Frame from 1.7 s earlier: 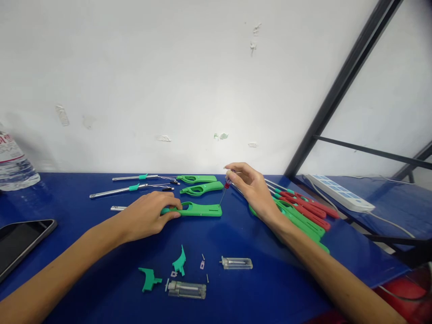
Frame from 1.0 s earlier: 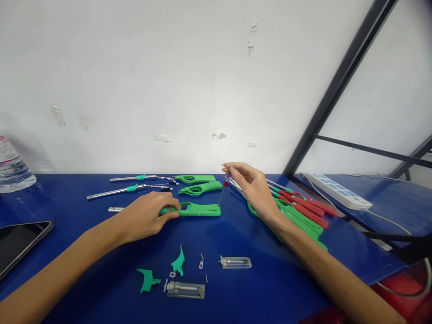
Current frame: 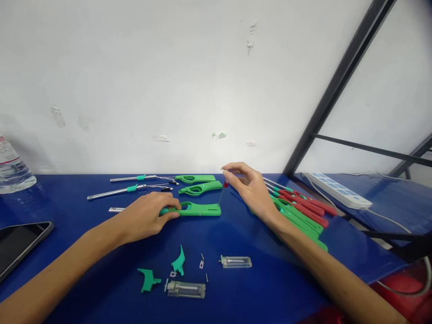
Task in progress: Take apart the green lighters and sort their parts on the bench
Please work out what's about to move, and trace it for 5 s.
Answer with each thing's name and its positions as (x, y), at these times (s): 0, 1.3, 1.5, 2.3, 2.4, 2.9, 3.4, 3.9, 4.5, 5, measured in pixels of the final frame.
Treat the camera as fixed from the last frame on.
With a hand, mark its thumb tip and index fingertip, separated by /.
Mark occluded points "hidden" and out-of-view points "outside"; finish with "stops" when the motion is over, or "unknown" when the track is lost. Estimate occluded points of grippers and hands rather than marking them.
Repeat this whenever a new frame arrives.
small red-handled screwdriver: (225, 187) hidden hidden (229, 192) (231, 194) hidden hidden hidden hidden hidden
right hand: (227, 172)/(223, 170) (220, 202)/(220, 205) (221, 205)/(221, 207) (220, 195)/(222, 198) (219, 199)/(222, 200) (216, 205)/(221, 208) (219, 205)/(223, 206) (218, 205)/(222, 207) (216, 203)/(222, 209) (217, 207)/(221, 207)

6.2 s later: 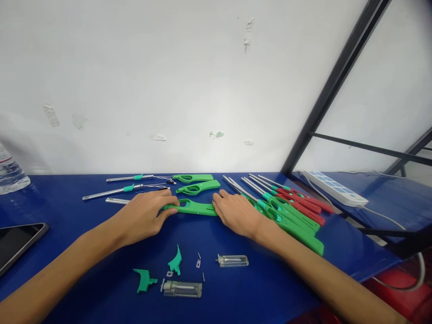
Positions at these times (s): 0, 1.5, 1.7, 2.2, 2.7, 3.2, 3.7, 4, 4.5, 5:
left hand: (178, 207)/(179, 209) (178, 207)/(179, 209) (178, 208)/(179, 209) (179, 210)/(180, 208) (184, 214)/(184, 218) (182, 212)/(182, 213) (184, 212)/(175, 213) (184, 211)/(174, 215) (186, 212)/(175, 213) (186, 207)/(177, 207)
right hand: (214, 204)/(218, 207) (209, 208)/(212, 209) (195, 240)/(198, 238) (231, 202)/(224, 198) (203, 220)/(202, 208) (203, 220)/(203, 208) (205, 217)/(206, 206) (207, 217)/(206, 205) stops

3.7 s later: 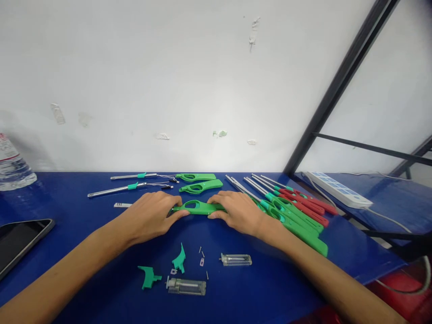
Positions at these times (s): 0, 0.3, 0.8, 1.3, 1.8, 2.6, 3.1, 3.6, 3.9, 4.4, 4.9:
green casing cover half: hidden hidden hidden hidden hidden (203, 194) (203, 195) (210, 191) (218, 200) stops
metal lighter nozzle with teal collar and wires: hidden hidden hidden hidden hidden (121, 212) (123, 207) (121, 203) (120, 206) (117, 213) (115, 206)
clear fuel tank: hidden hidden hidden hidden hidden (214, 214) (213, 214) (209, 212) (209, 212) (207, 210) (209, 201)
left hand: (187, 211)/(179, 211) (188, 210)/(178, 214) (190, 210)/(178, 211) (190, 206)/(180, 205) (187, 210)/(177, 208) (186, 211)/(176, 213) (183, 208)/(176, 217) (178, 208)/(172, 216) (179, 204)/(174, 212) (180, 199)/(172, 210) (179, 191)/(171, 203)
right hand: (209, 216)/(209, 205) (210, 216)/(210, 204) (211, 217)/(212, 205) (210, 217)/(212, 204) (208, 220)/(210, 207) (211, 206)/(212, 199) (209, 207)/(213, 202) (221, 196)/(219, 197) (226, 195)/(227, 203) (222, 190)/(219, 193) (209, 204)/(208, 203)

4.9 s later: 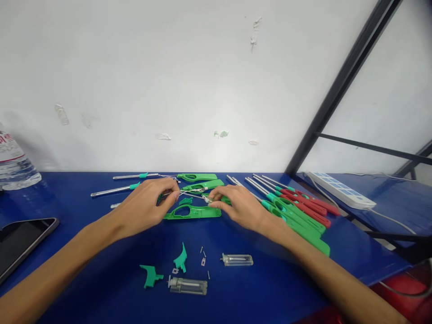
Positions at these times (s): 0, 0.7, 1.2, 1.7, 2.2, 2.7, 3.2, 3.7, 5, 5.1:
green casing cover half: (221, 198) (220, 198) (220, 198) (220, 198) (220, 198) (220, 198) (220, 198) (217, 198) (209, 198) (209, 198)
metal lighter nozzle with teal collar and wires: (118, 205) (158, 189) (131, 180) (134, 191) (133, 193) (131, 196) stops
clear fuel tank: (210, 201) (218, 192) (223, 185) (219, 190) (212, 198) (208, 213) (214, 215) (225, 251) stops
teal plastic trigger: (186, 202) (186, 202) (186, 202) (186, 202) (186, 202) hidden hidden hidden (177, 191) (177, 197)
small pink valve lever: hidden hidden hidden hidden hidden (202, 212) (196, 224) (200, 238) stops
left hand: (180, 191)/(173, 202) (181, 185)/(174, 195) (149, 179)/(143, 188) (152, 191)/(148, 198) (158, 184)/(158, 184) (200, 217)/(193, 221) (197, 224)/(192, 231) (189, 209)/(192, 212) (177, 190)/(176, 193) (177, 196)/(175, 198)
right hand: (210, 204)/(209, 203) (222, 192)/(219, 192) (226, 187)/(224, 187) (222, 192)/(220, 193) (215, 200)/(210, 203) (209, 208)/(218, 222) (214, 214)/(214, 221) (224, 201)/(220, 202) (211, 210)/(208, 188) (212, 211)/(206, 189)

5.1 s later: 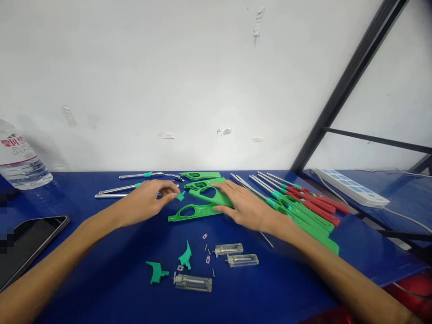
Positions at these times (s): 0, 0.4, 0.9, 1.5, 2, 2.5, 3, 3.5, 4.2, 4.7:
green lighter casing: (197, 212) (197, 214) (199, 216) (201, 215) (204, 211) (208, 199) (207, 196) (208, 196) (206, 195) (205, 191)
green casing cover half: (212, 196) (202, 209) (204, 209) (202, 213) (204, 209) (208, 197) (207, 194) (208, 194) (206, 193) (205, 190)
teal plastic trigger: (181, 195) (159, 223) (156, 227) stops
left hand: (180, 194)/(179, 196) (163, 215)/(160, 224) (177, 221)/(176, 218) (185, 221)/(180, 218) (187, 216)/(180, 218) (177, 205)/(165, 213) (170, 220)/(165, 219) stops
right hand: (215, 209)/(209, 187) (210, 218)/(203, 202) (210, 220)/(205, 201) (206, 222)/(205, 207) (214, 218)/(215, 207) (218, 204)/(219, 200) (216, 205)/(215, 202) (220, 201)/(216, 194) (217, 205)/(213, 200) (216, 205)/(212, 197)

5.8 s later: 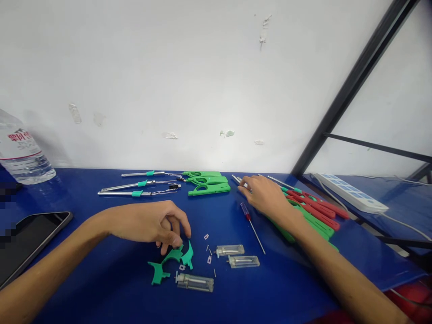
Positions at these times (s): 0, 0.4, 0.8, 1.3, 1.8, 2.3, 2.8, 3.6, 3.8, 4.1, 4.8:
green utility lighter: (295, 215) (294, 212) (287, 196) (260, 208) (205, 193) (200, 210) (199, 212) (194, 203) (193, 201) (194, 203) (190, 202)
left hand: (185, 242)/(189, 241) (187, 225)/(188, 227) (190, 212)/(190, 214) (193, 201)/(197, 203) (185, 192)/(188, 182) (191, 210)/(181, 220) (196, 222)/(180, 221) (181, 208)/(175, 216) (183, 208)/(183, 207) (185, 209)/(185, 209) (177, 197)/(178, 204)
right hand: (241, 187)/(242, 188) (254, 196)/(260, 195) (255, 179)/(256, 177) (209, 210)/(209, 197) (215, 205)/(218, 197) (216, 210)/(211, 201) (224, 194)/(214, 195) (212, 212)/(209, 199) (211, 210)/(206, 195) (210, 214)/(207, 196) (242, 203)/(240, 199)

